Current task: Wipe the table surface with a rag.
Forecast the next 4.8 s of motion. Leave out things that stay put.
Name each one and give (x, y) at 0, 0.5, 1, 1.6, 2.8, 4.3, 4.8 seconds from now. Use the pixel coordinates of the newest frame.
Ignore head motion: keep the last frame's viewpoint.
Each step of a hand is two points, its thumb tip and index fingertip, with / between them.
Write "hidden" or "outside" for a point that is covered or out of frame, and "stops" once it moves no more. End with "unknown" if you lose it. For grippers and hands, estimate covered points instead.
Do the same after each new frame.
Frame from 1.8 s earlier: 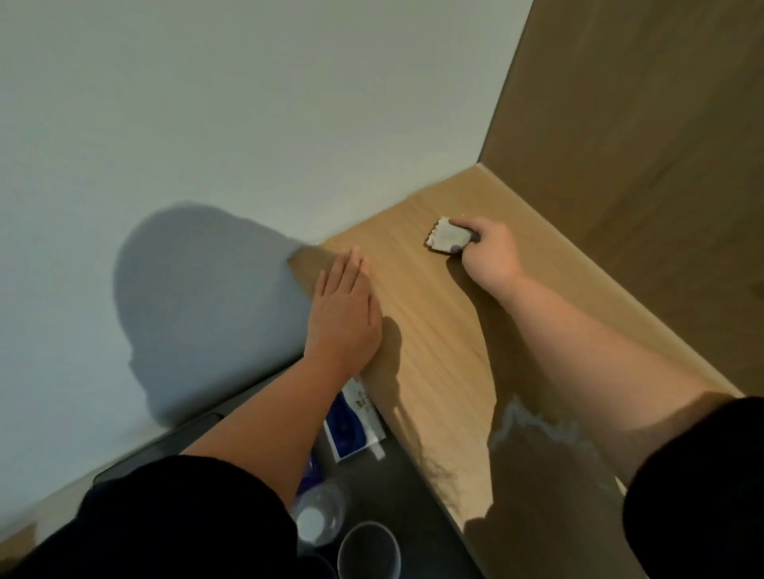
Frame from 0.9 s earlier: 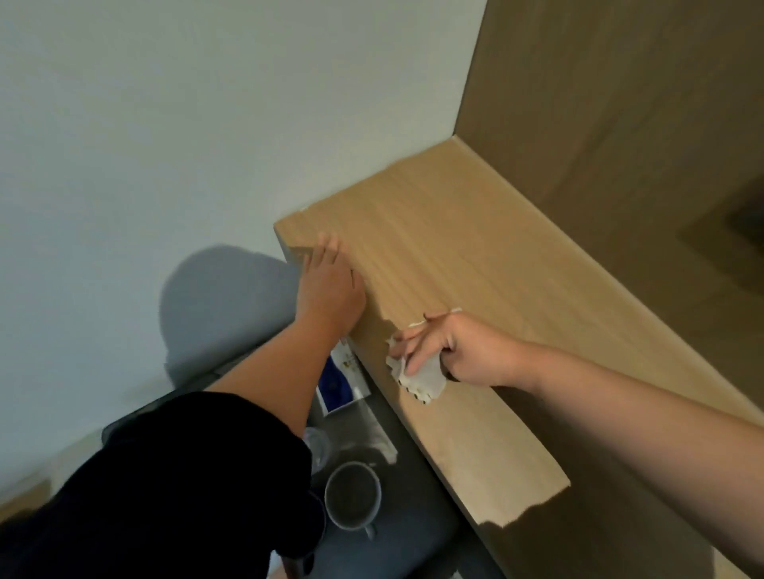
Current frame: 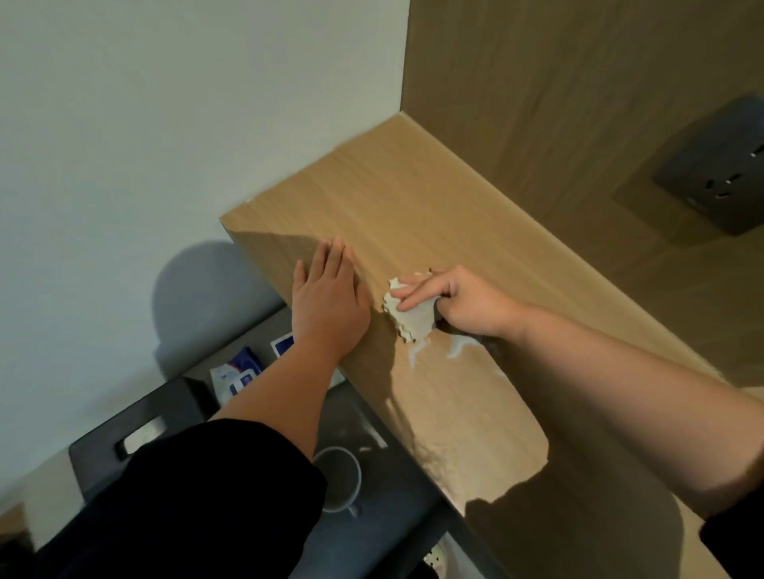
white polka-dot rag: (413, 312) (498, 236) (457, 339) (430, 304) (536, 475) (565, 498) (526, 327)
left hand: (357, 275)/(343, 238) (355, 276)/(344, 238) (355, 279)/(344, 239) (359, 276)/(346, 235) (423, 361)/(397, 318) (442, 370)/(416, 325) (407, 342)/(381, 301)
right hand: (439, 308)/(395, 309) (517, 240)/(493, 212) (476, 338)/(443, 326) (458, 302)/(412, 290) (556, 450)/(528, 486) (586, 502)/(549, 484) (547, 327)/(522, 311)

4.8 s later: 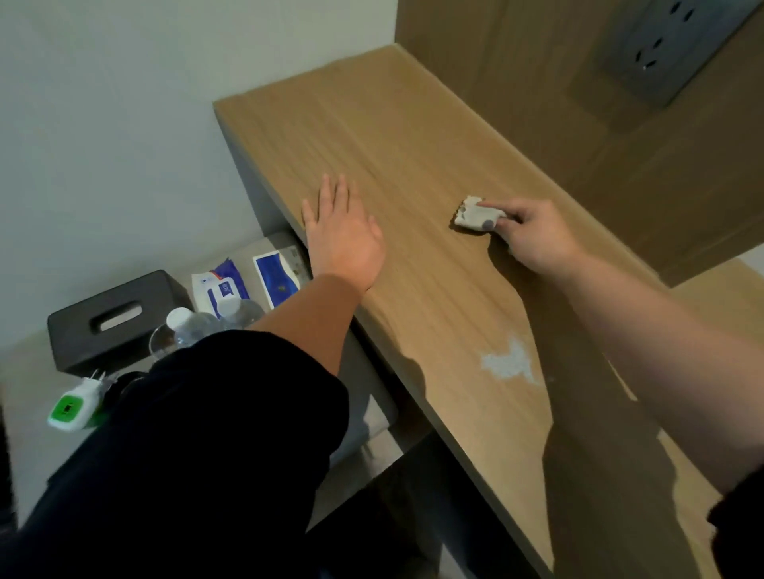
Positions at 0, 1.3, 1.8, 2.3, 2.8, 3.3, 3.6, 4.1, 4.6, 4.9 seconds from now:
white polka-dot rag: (479, 216) (506, 321) (553, 291) (500, 348) (515, 495) outside outside (656, 416) (659, 557) outside
left hand: (366, 213)/(347, 177) (397, 272)/(388, 229) (422, 289)/(410, 248) (422, 292)/(413, 256) (466, 348)/(463, 302) (548, 417)/(541, 363) (566, 431)/(553, 371) (555, 424)/(552, 367) (559, 426)/(556, 369) (620, 519)/(628, 454)
right hand: (496, 213)/(477, 202) (535, 315)/(489, 304) (580, 321)/(553, 278) (523, 373)/(495, 324) (550, 518)/(503, 476) outside outside (694, 453)/(650, 405) outside/(651, 539) outside

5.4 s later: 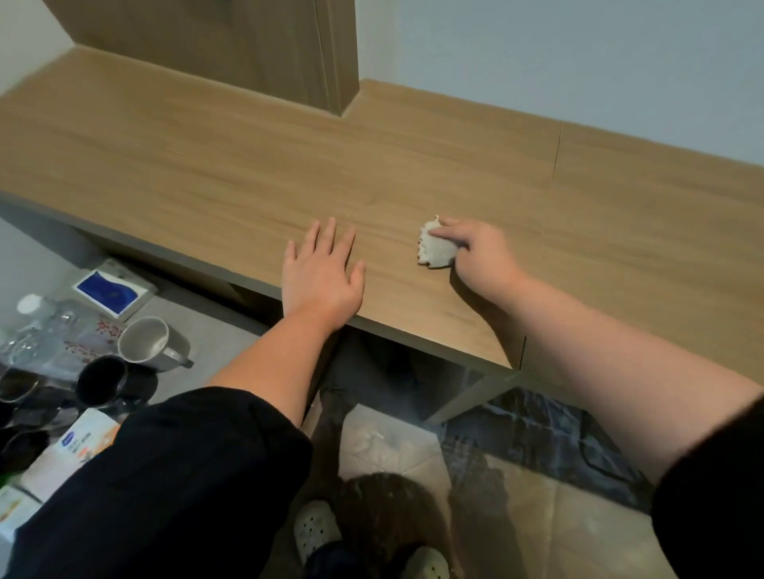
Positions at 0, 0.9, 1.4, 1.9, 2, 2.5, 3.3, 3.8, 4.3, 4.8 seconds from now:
white polka-dot rag: (438, 245) (427, 247) (397, 296) (382, 156) (356, 173) (337, 263) (367, 245) (384, 250) (397, 194) (393, 255)
left hand: (357, 255)/(347, 220) (357, 256)/(349, 219) (351, 255)/(349, 220) (286, 219)/(275, 190) (285, 218)/(277, 191) (289, 222)/(285, 193) (286, 224)/(284, 194) (349, 257)/(379, 216) (376, 183)/(373, 183) (346, 301)/(366, 282)
right hand: (467, 252)/(433, 231) (433, 218)/(432, 192) (401, 301)/(390, 259) (383, 160)/(384, 158) (368, 172)/(362, 155) (352, 264)/(319, 251) (386, 263)/(393, 236) (409, 252)/(409, 251) (419, 145)/(415, 148) (428, 293)/(418, 286)

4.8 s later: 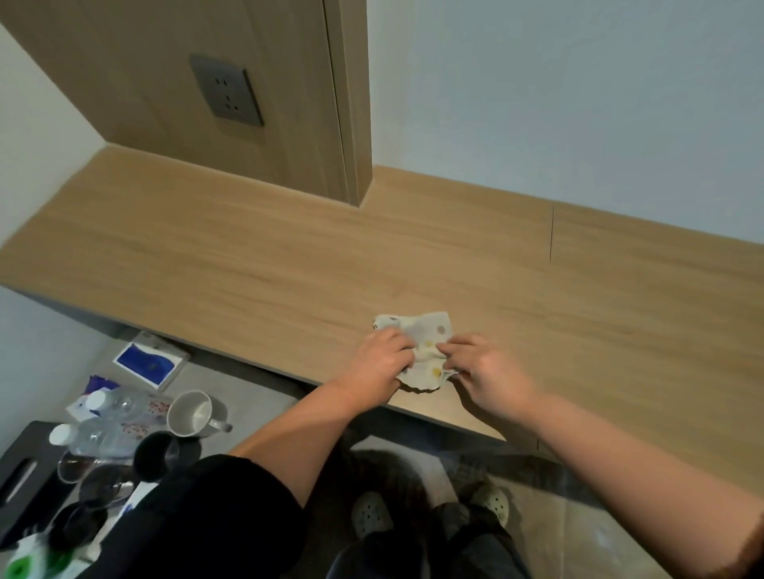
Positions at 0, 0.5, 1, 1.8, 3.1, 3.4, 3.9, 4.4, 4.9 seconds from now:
white polka-dot rag: (421, 349) (416, 328) (401, 330) (369, 250) (374, 419) (398, 287) (347, 246) (272, 273) (314, 388)
left hand: (384, 390)/(401, 375) (390, 315)/(393, 298) (378, 346)/(393, 334) (314, 297)/(306, 265) (303, 327)/(292, 298) (306, 326)/(295, 296) (250, 314)/(227, 286) stops
right hand: (454, 382)/(445, 376) (442, 314)/(444, 323) (416, 352)/(410, 334) (382, 257)/(369, 245) (385, 403)/(362, 409) (403, 292)/(400, 274) (352, 260)/(351, 244) (284, 278)/(258, 263) (333, 389)/(296, 377)

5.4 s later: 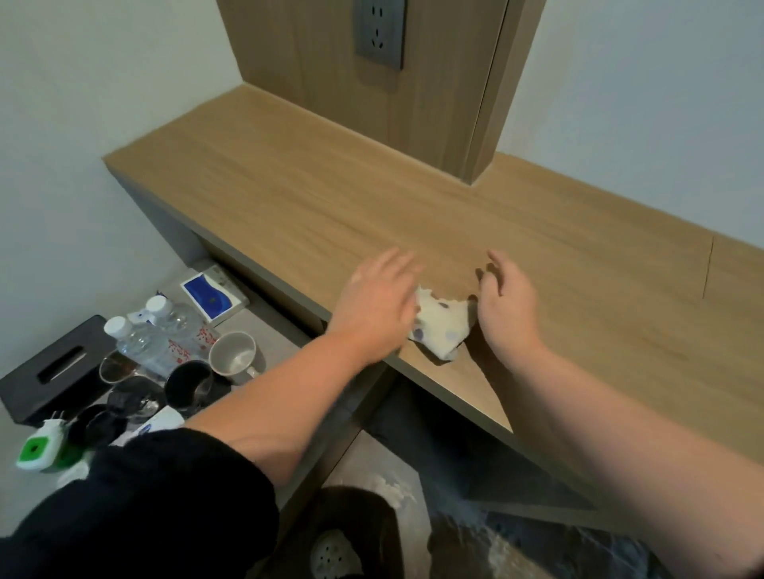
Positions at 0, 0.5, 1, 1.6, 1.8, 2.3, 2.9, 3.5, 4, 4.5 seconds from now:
white polka-dot rag: (438, 325) (313, 249) (366, 275) (518, 399) (558, 435) (482, 270) (604, 444) (591, 401) (674, 298) (574, 439)
left hand: (418, 287)/(428, 251) (312, 247)/(310, 232) (387, 280)/(370, 251) (539, 431)/(543, 392) (547, 454)/(566, 418) (520, 300)/(521, 271) (619, 515)/(659, 473) (535, 368)/(572, 319) (508, 342)/(508, 300) (499, 340)/(507, 302)
right hand: (489, 269)/(492, 244) (475, 274)/(490, 246) (487, 272)/(490, 245) (620, 347)/(619, 319) (646, 353)/(658, 325) (654, 361)/(670, 330) (688, 393)/(689, 356) (656, 366)/(674, 320) (679, 323)/(676, 290) (593, 445)/(559, 392)

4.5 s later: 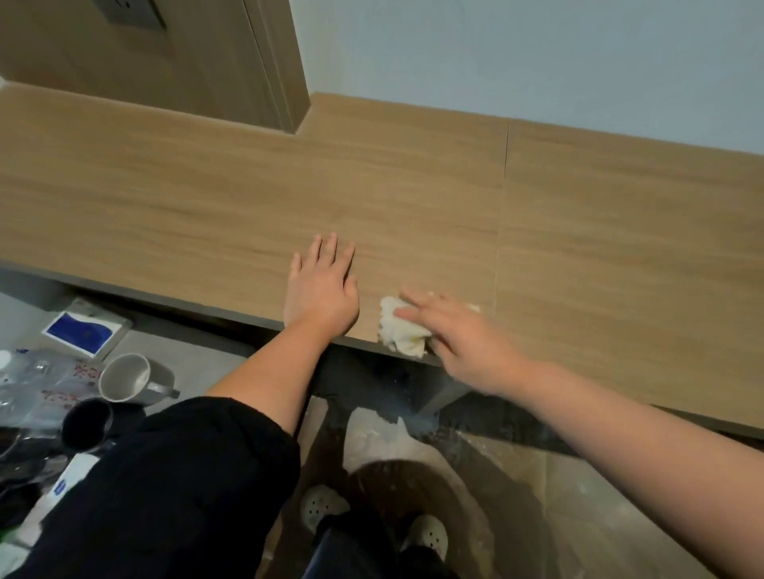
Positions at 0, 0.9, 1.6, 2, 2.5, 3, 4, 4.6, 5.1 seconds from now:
white polka-dot rag: (409, 327) (383, 264) (190, 303) (257, 190) (184, 211) (182, 291) (169, 191) (83, 227) (44, 132)
left hand: (348, 271)/(347, 235) (267, 269)/(256, 238) (143, 235)/(138, 206) (133, 234)/(130, 204) (132, 235)/(130, 205) (134, 239)/(134, 208) (55, 222)/(51, 191) (46, 222)/(40, 194) outside
right hand: (429, 326)/(392, 295) (385, 285)/(376, 231) (215, 315)/(171, 284) (260, 207)/(247, 177) (209, 211)/(181, 186) (208, 292)/(162, 301) (195, 192)/(171, 181) (116, 216)/(75, 218) (56, 138)/(45, 121)

